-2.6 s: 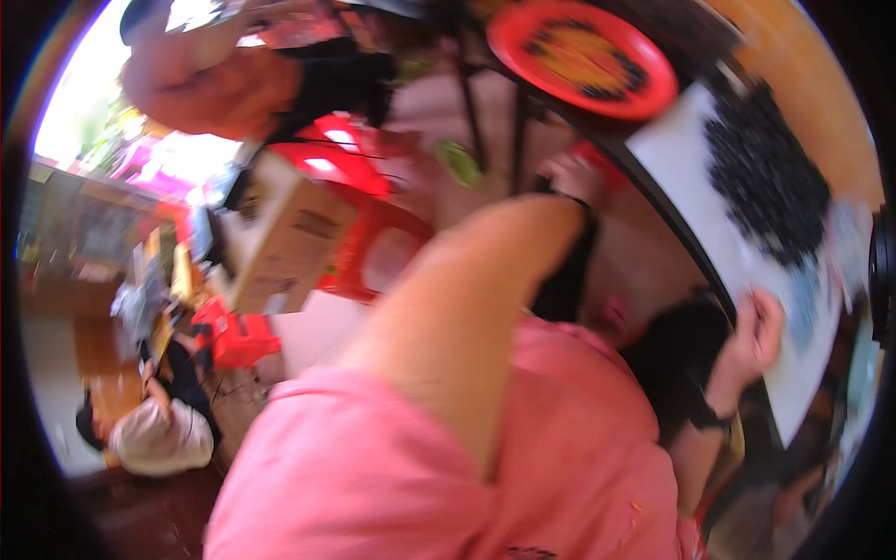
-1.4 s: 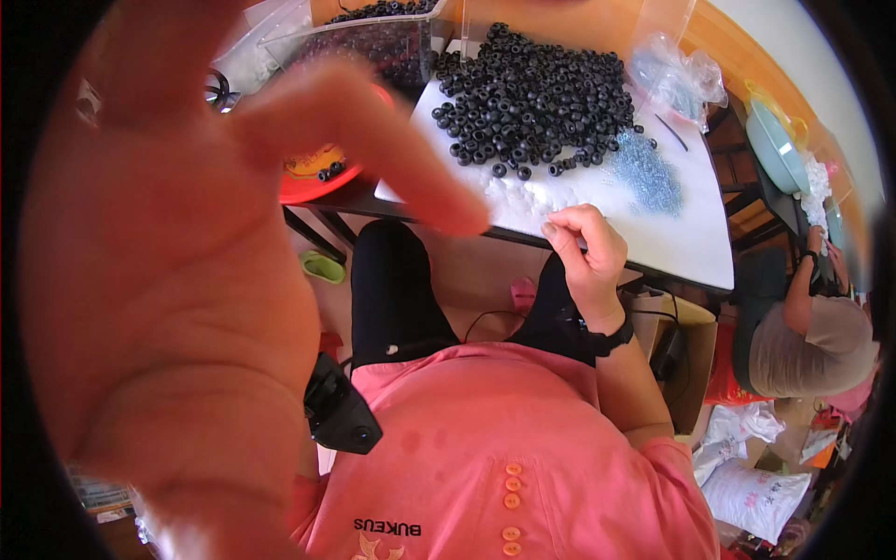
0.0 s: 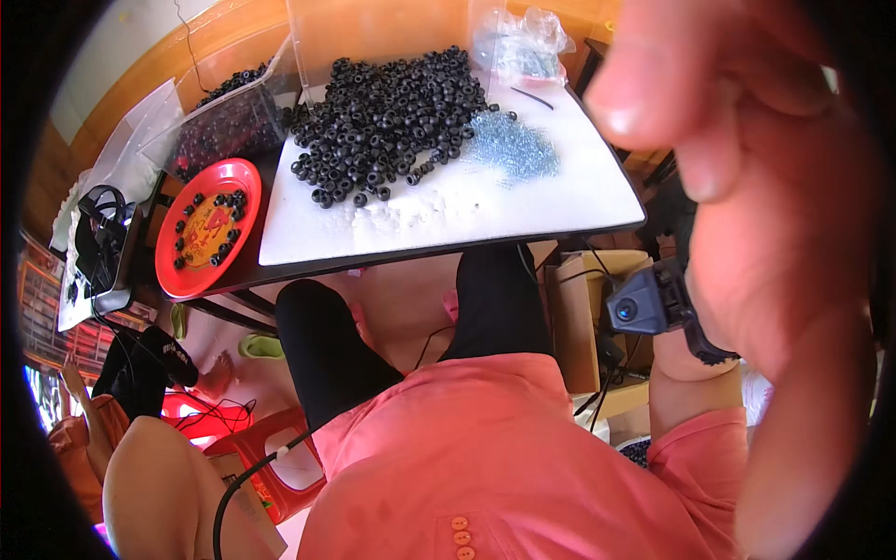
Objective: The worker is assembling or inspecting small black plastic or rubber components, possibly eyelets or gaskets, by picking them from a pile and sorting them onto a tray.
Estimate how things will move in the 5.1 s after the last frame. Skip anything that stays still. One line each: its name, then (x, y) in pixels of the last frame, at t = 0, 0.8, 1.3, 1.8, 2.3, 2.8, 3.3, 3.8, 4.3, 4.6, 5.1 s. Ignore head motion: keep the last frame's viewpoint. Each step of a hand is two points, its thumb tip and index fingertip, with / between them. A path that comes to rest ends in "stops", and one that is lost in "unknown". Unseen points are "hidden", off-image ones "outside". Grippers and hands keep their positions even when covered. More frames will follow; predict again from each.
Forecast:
left hand: (192, 397)/(139, 272) (208, 235)/(188, 160) (158, 382)/(130, 335) (365, 255)/(365, 235) (454, 185)/(458, 178) (479, 212)/(481, 208) (421, 237)/(423, 238) (368, 220)/(361, 212) (360, 222)/(354, 221) (354, 229)/(351, 230) (369, 234)/(367, 226)

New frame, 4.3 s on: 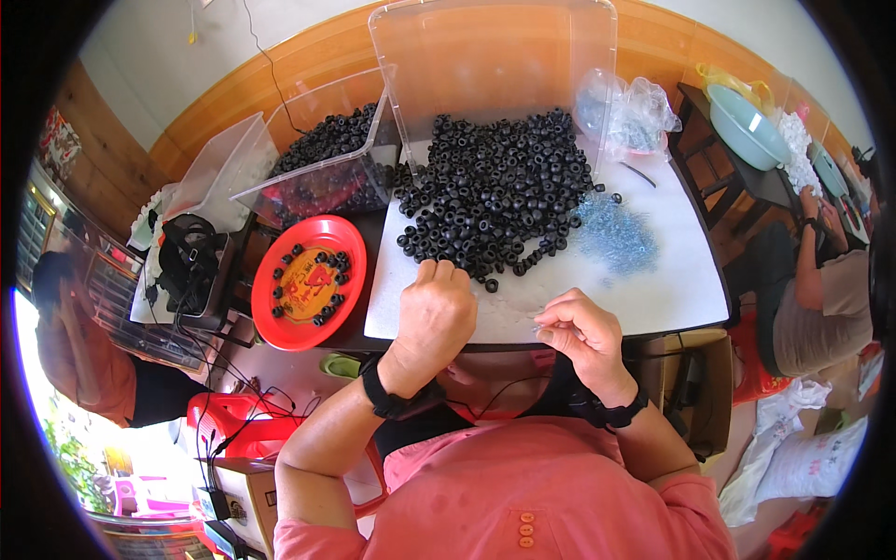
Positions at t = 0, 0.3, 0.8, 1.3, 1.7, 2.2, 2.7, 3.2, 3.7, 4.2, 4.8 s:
black round bead: hidden hidden (475, 309) (495, 316) (480, 324) (417, 290) (428, 293) (437, 295) stops
tiny metal spring: (536, 323) (536, 321) (535, 316) (498, 304) hidden hidden hidden hidden hidden hidden hidden
left hand: (464, 295)/(459, 295) (458, 303)/(456, 304) (474, 313)/(472, 305) (483, 315)/(491, 306) (469, 312)/(483, 303) (410, 292)/(421, 282) (419, 297)/(430, 285) (428, 300)/(437, 288) stops
right hand: (540, 333)/(542, 321) (541, 332)/(543, 321) (542, 325)/(540, 312) (505, 313)/(509, 302) (488, 342)/(474, 305) outside (508, 370)/(504, 367) (514, 273)/(504, 257) (497, 276)/(492, 270) stops

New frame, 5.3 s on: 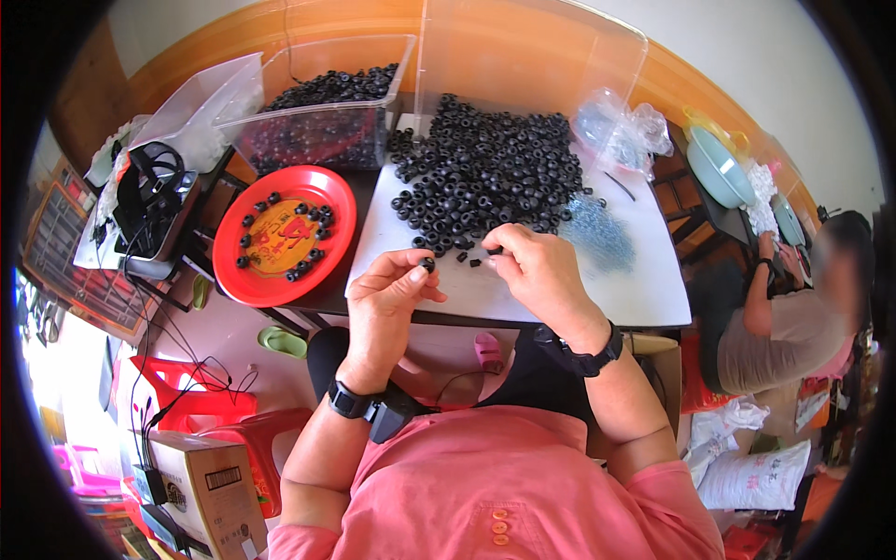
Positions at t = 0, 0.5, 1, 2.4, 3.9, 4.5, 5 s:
black round bead: (427, 265) (410, 267) (395, 264) (427, 269) (430, 267) (454, 273) (454, 274)
small black cylindrical insert: (494, 251) hidden hidden hidden (503, 283) (487, 265) (462, 265)
left hand: (419, 267)/(427, 255) (409, 270)/(416, 253) (390, 269)/(397, 255) (424, 272)/(429, 258) (426, 270)/(433, 255) (445, 275)/(455, 263) (448, 275)/(456, 265)
right hand: (494, 262)/(493, 254) (714, 472)/(573, 497) unknown

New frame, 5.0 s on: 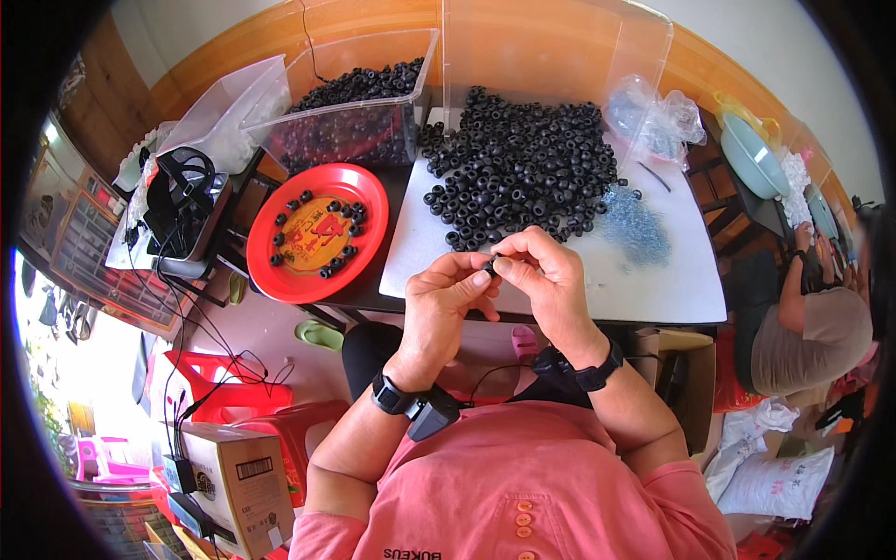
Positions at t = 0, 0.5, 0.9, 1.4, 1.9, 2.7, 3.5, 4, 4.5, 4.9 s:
left hand: (482, 270)/(490, 260) (482, 273)/(488, 264) (484, 275)/(490, 266) (490, 277)/(491, 269) (484, 274)/(489, 266) (495, 278)/(502, 285) (459, 265)/(460, 235) (601, 286)/(610, 232) (568, 300)/(582, 253) (594, 303)/(610, 244)
right hand: (499, 259)/(501, 255) (501, 265)/(500, 261) (499, 269)/(500, 261) (512, 275)/(509, 266) (503, 283)/(505, 270) (492, 288)/(509, 281) (627, 263)/(620, 254) (625, 270)/(641, 242) (612, 275)/(629, 252) (609, 274)/(624, 250)

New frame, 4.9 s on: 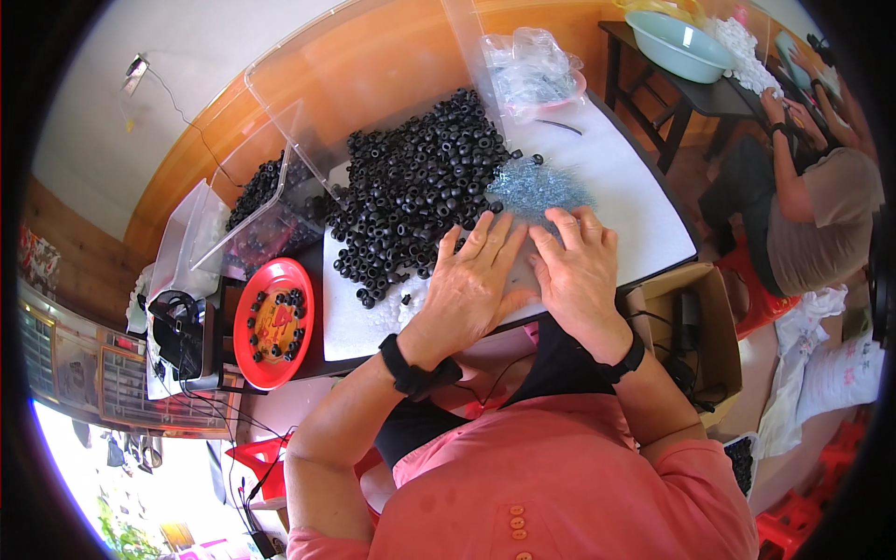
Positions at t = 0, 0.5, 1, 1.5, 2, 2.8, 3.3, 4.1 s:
left hand: (527, 296)/(519, 231) (500, 340)/(501, 285) (500, 312)/(494, 250) (462, 329)/(449, 277) (456, 277)/(459, 266) (443, 271)/(443, 264) (465, 292)/(466, 287) (450, 276)/(458, 279)
right hand: (536, 258)/(539, 229) (536, 262)/(539, 236) (537, 263)/(540, 238) (537, 265)/(538, 239) (542, 265)/(548, 246) (524, 270)/(531, 252) (530, 265)/(537, 249) (467, 285)/(473, 280)

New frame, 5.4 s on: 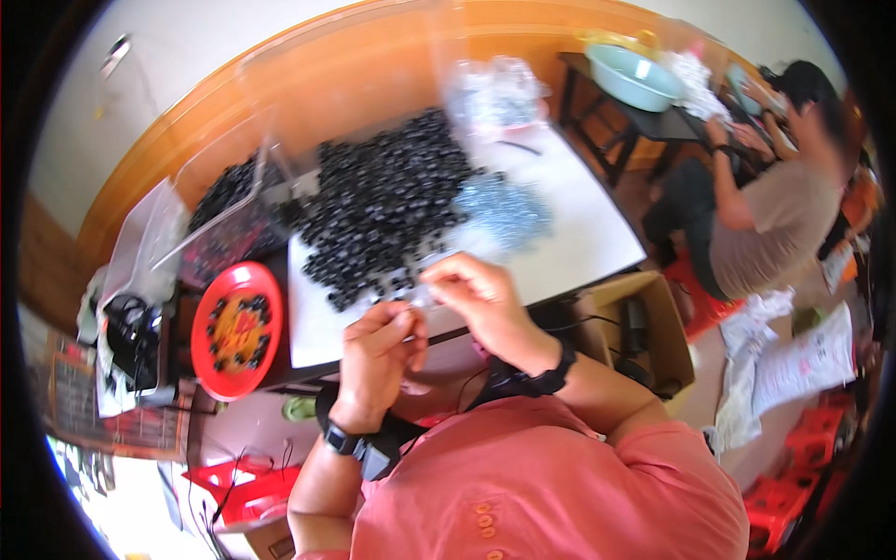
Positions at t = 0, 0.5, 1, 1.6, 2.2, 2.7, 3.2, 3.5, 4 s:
black round bead: hidden hidden hidden hidden (405, 313) (409, 320) (406, 322) (393, 321) (365, 322)
tiny metal spring: hidden (407, 317) (427, 295) (438, 293) (435, 294) (406, 312) hidden hidden hidden
left hand: (402, 313)/(410, 312) (401, 318)/(415, 325) (359, 334)/(365, 331) (390, 317)/(391, 302) (402, 323)/(402, 306) (413, 332)/(412, 312) (402, 329)/(406, 315) (388, 327)/(393, 317) (357, 329)/(363, 320)
right hand: (431, 287)/(425, 282) (415, 321)/(412, 315) (435, 297)/(434, 289) (446, 296)/(447, 289) (445, 298)/(444, 291) (417, 312)/(414, 306) (417, 318)/(402, 310) (420, 329)/(392, 304) (432, 271)/(431, 270)

